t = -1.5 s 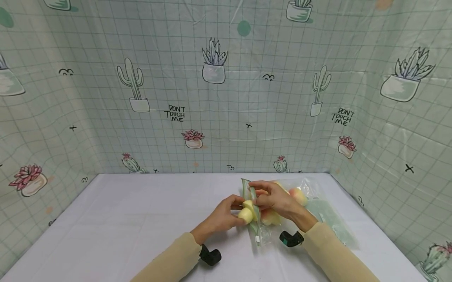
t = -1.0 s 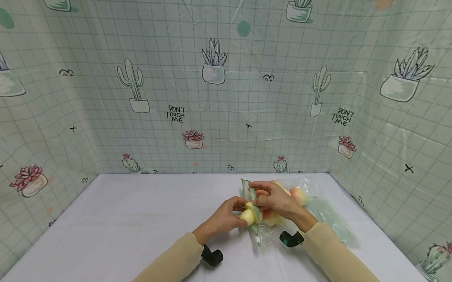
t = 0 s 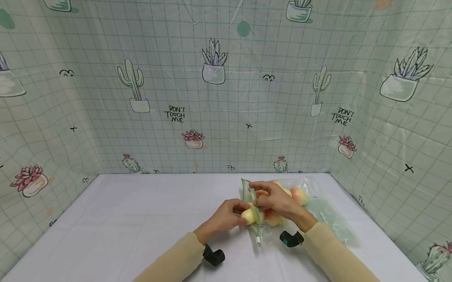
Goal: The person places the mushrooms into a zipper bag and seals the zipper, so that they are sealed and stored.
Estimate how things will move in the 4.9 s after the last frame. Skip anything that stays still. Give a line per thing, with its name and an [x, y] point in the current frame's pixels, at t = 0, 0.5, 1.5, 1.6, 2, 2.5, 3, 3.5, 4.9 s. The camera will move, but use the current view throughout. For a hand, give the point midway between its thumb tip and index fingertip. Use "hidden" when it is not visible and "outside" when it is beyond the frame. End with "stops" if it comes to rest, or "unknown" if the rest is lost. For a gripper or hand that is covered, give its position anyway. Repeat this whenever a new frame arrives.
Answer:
pale yellow mushroom: [251, 215] [255, 217] [258, 215] [258, 215] [259, 215] [262, 214] [265, 214] stops

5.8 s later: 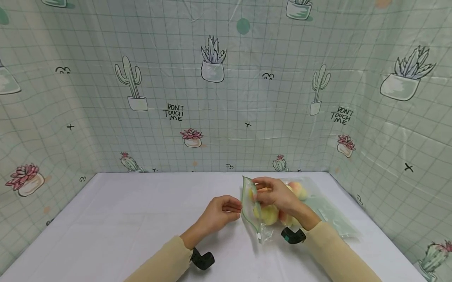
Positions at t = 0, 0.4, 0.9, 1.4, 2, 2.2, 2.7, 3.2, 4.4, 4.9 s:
pale yellow mushroom: [266, 214] [266, 214] [266, 214] [266, 214] [266, 214] [266, 214] [266, 214] [266, 214] [271, 204] [271, 204]
left hand: [243, 209] [246, 212] [249, 217] [250, 226] [256, 232] [259, 235] [261, 240] [260, 240] [268, 220] [270, 221]
right hand: [254, 188] [257, 188] [260, 196] [261, 208] [266, 220] [267, 222] [269, 225] [270, 227] [274, 226] [273, 224]

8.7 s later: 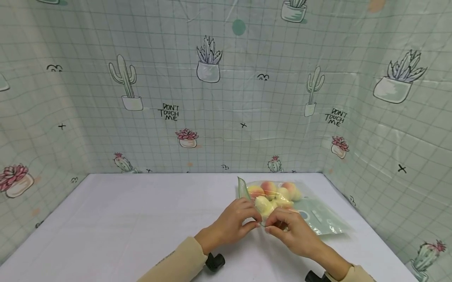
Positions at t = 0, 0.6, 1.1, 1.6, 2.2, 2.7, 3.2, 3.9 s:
left hand: [261, 223] [260, 220] [258, 217] [256, 216] [256, 215] [255, 215] [255, 214] [253, 212]

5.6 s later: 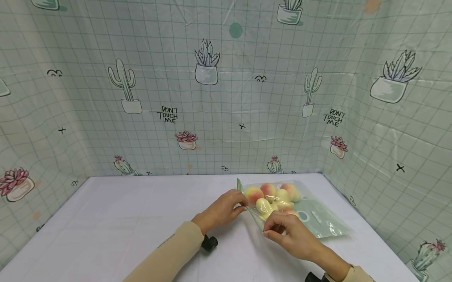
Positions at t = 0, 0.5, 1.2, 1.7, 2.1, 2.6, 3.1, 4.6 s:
left hand: [248, 207] [247, 204] [246, 200] [245, 198] [245, 196] [244, 195] [243, 193] [239, 191]

